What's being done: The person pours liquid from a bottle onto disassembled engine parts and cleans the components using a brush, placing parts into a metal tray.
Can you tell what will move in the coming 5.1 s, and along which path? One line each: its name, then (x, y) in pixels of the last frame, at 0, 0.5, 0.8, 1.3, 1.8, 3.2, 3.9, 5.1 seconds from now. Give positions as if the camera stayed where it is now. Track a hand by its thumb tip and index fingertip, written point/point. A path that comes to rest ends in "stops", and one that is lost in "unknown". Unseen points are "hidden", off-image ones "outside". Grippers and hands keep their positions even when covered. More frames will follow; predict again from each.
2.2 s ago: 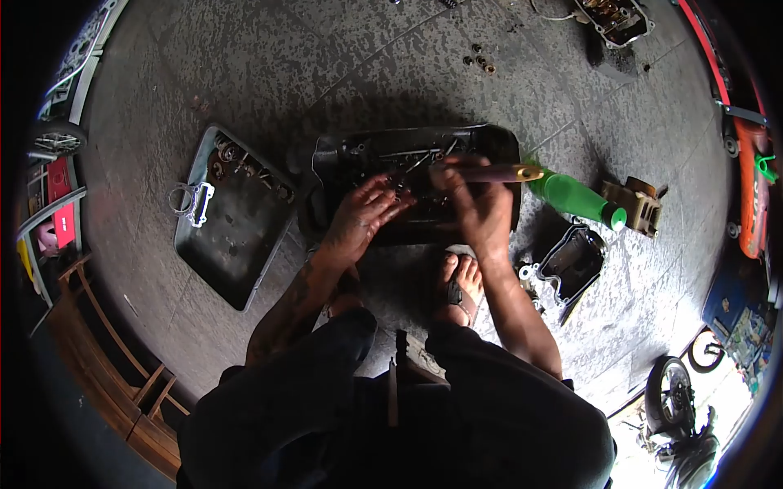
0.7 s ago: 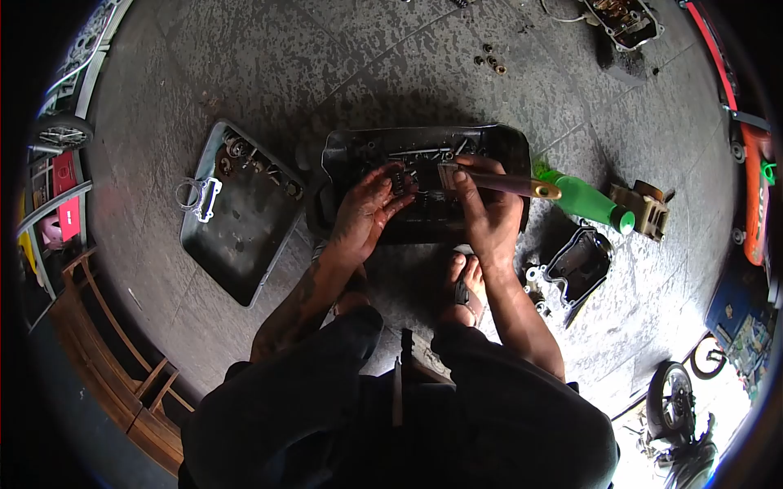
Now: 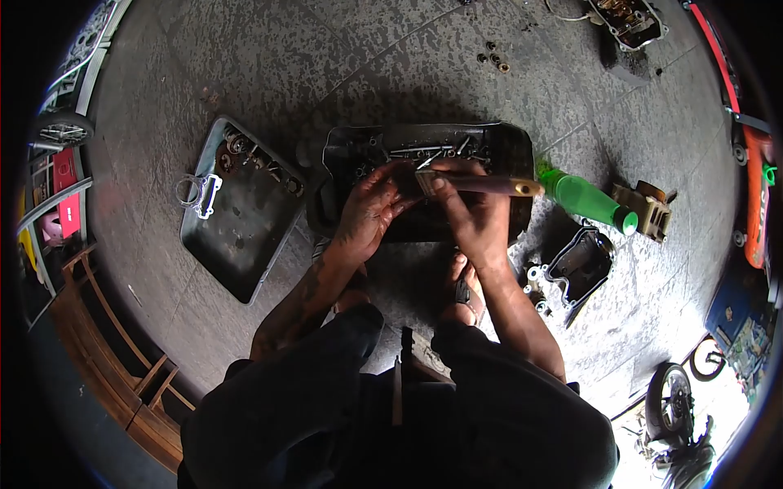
paintbrush with purple handle: (471, 185) (466, 190) (462, 193) (486, 187) (496, 184) (479, 190) (523, 176) (504, 177)
left hand: (393, 177)/(406, 163) (394, 181)/(410, 165) (387, 175)/(407, 161) (380, 172)/(401, 158) (376, 166)/(403, 158) (383, 176)/(405, 169) (414, 195)/(410, 178) (425, 202)/(420, 176)
right hand: (439, 179)/(439, 167) (438, 183)/(438, 168) (436, 188)/(437, 174) (453, 182)/(453, 170) (470, 176)/(472, 164) (451, 180)/(453, 167) (498, 168)/(500, 157) (475, 178)/(478, 167)

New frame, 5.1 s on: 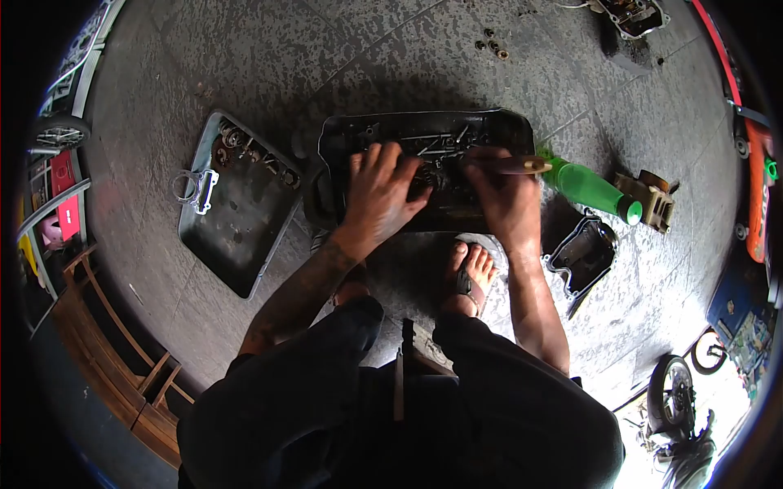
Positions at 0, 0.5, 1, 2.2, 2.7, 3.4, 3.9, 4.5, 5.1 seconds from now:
paintbrush with purple handle: (504, 165) (502, 167) (503, 167) (502, 157) (487, 162) (516, 161) (485, 168) (491, 169) (501, 163)
left hand: (423, 191)/(418, 165) (416, 194)/(415, 162) (411, 186)/(406, 154) (409, 186)/(402, 157) (413, 187)/(403, 154) (401, 190)/(406, 154) (409, 194)/(411, 159) (412, 190)/(409, 147) (418, 195)/(410, 160)
right hand: (475, 167)/(477, 155) (478, 165)/(476, 149) (476, 166)/(478, 150) (474, 158)/(474, 146) (457, 163)/(458, 145) (503, 152)/(499, 139) (463, 167)/(463, 153) (464, 169)/(463, 153) (479, 159)/(478, 144)

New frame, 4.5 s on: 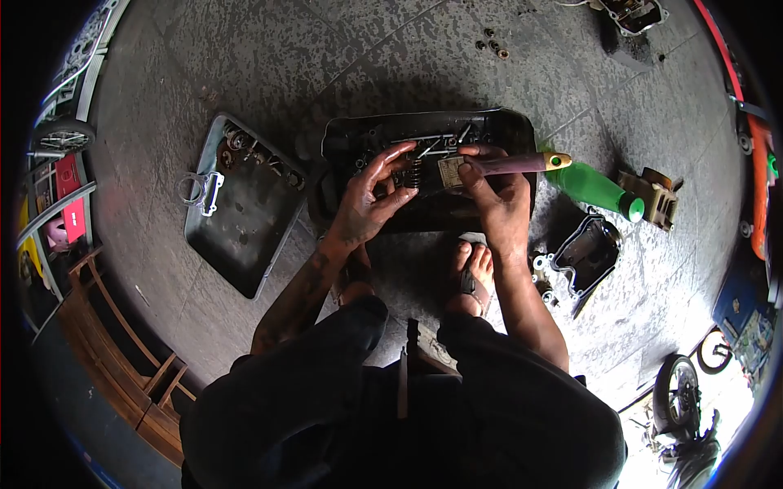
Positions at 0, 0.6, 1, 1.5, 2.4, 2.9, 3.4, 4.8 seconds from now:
paintbrush with purple handle: (492, 167) (501, 162) (504, 160) (490, 162) (535, 166) (510, 155) (506, 186) (506, 186)
green plastic bottle: (592, 187) (592, 187) (592, 187) (592, 187) (592, 187) (592, 187) (592, 187) (521, 215)
metal valve spring: (382, 188) (379, 188) (377, 187) hidden hidden hidden hidden (434, 179)
slim metal valve spring: (412, 171) (409, 181) (405, 169) (408, 173) (382, 157) (356, 175) (362, 194) (446, 173)
left hand: (415, 190)/(411, 147) (421, 195)/(413, 161) (413, 188)/(404, 154) (414, 189)/(404, 158) (384, 166)/(386, 153) (352, 171)/(361, 172) (358, 201)/(369, 177) (412, 143)/(457, 149)
right hand: (465, 168)/(464, 153) (479, 158)/(479, 144) (479, 159)/(480, 145) (461, 165)/(462, 150) (501, 154)/(506, 139) (506, 164)/(515, 143) (578, 252)/(617, 239) (534, 261)/(562, 203)

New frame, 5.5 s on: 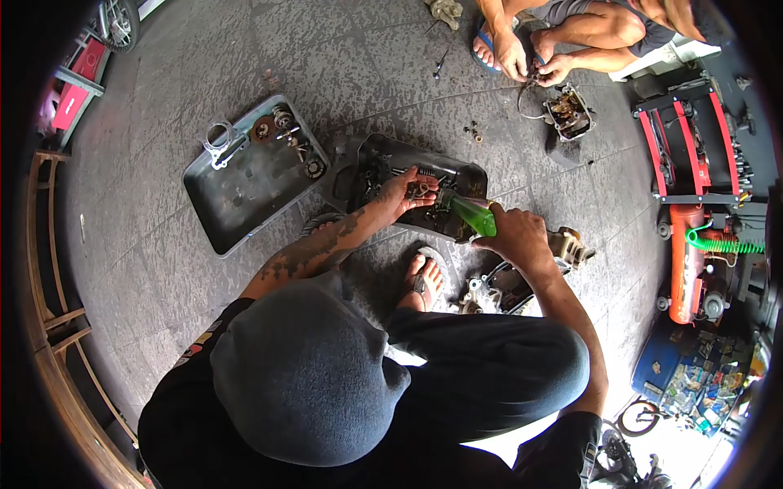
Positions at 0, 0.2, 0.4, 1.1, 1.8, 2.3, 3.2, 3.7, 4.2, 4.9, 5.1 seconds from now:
green plastic bottle: (472, 214) (470, 213) (469, 214) (460, 220) (468, 220) (461, 223) (466, 223) (463, 227) (460, 229) (515, 245) (517, 243)
left hand: (415, 165)/(434, 181) (416, 166)/(434, 182) (415, 167)/(433, 183) (410, 167)/(425, 177) (414, 175)/(424, 175) (410, 173)/(420, 178) (410, 176)/(420, 178) (414, 179)/(423, 176) (428, 188)/(430, 185) (430, 185)/(439, 162) (436, 188)/(447, 166)
right hand: (479, 244)/(497, 212) (478, 244)/(493, 211) (475, 245)/(493, 212) (469, 248)/(481, 212) (476, 248)/(492, 218) (470, 251)/(484, 221) (471, 251)/(487, 222) (472, 256)/(488, 229) (463, 261)/(479, 227) (502, 240)/(525, 237) (505, 238)/(528, 238)

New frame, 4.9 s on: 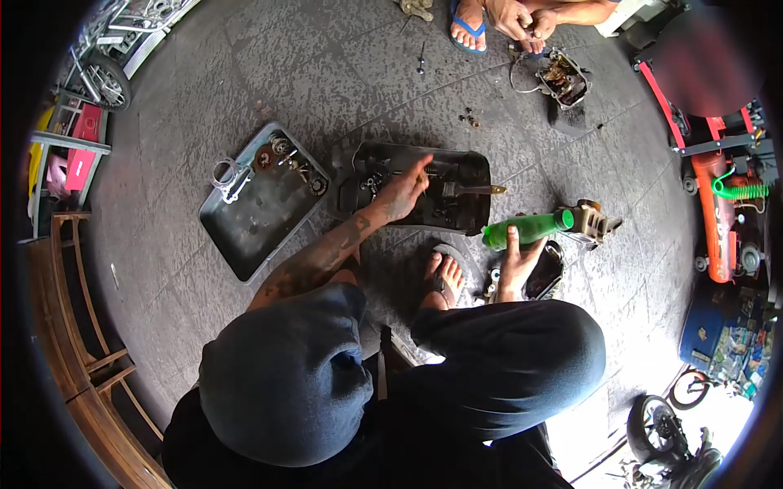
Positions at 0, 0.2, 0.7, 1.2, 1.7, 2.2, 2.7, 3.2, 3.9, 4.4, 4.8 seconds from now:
paintbrush with purple handle: (467, 189) (467, 189) (467, 189) (467, 189) (467, 189) (467, 189) (467, 189) (467, 189) (467, 189) (477, 187) (438, 182)
green plastic bottle: (526, 229) (529, 225) (525, 213) stops
dark metal valve spring: hidden hidden hidden hidden hidden hidden hidden hidden hidden (396, 169) (376, 184)
left hand: (428, 182)/(433, 157) (433, 184)/(439, 160) (411, 181)/(414, 158) (278, 183)/(271, 177) (286, 170)/(276, 165) (286, 182)/(269, 174) (288, 181)/(272, 167) (302, 163)/(297, 157) (424, 177)/(435, 164) (394, 163)/(399, 155) (372, 177)/(379, 170)
right hand: (511, 226)/(537, 218) (515, 223)/(541, 218) (514, 210)/(542, 207) (509, 212)/(534, 210) (508, 212)/(530, 207) (507, 214)/(530, 208) (504, 213)/(530, 207) (506, 209)/(531, 204) (488, 238)/(491, 224) (460, 190)/(467, 177) (438, 197)/(431, 194)

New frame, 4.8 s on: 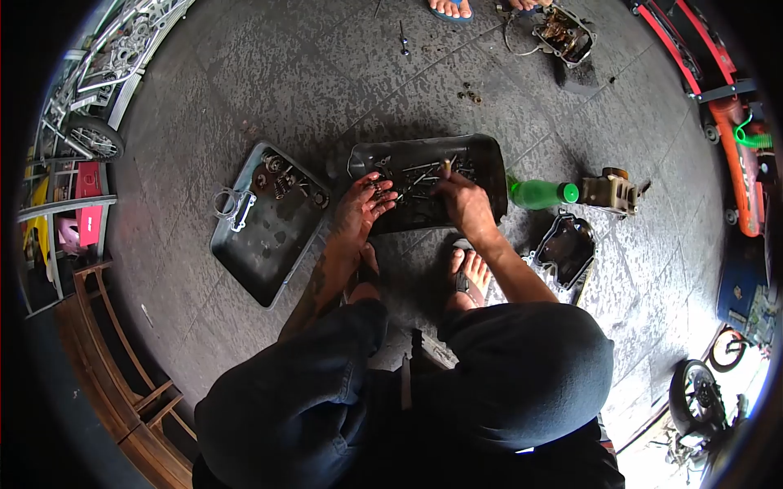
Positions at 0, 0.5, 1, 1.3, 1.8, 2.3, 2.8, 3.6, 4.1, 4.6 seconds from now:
dark metal valve spring: (377, 189) (400, 194) (403, 194) (401, 194) (398, 193) (400, 191) (407, 192) (398, 194) (394, 192) (405, 194)
left hand: (371, 184)/(378, 173) (398, 191)/(408, 176) (394, 192)/(404, 180) (395, 193)/(402, 180) (398, 192)/(402, 182) (395, 189)/(403, 179) (397, 192)/(405, 183) (393, 190)/(391, 190) (389, 189)/(390, 188) (394, 189)/(406, 179)
right hand: (448, 193)/(439, 190) (436, 171)/(438, 166) (438, 176)/(439, 169) (439, 173)/(440, 168) (439, 175)/(440, 169) (443, 174)/(445, 168) stops

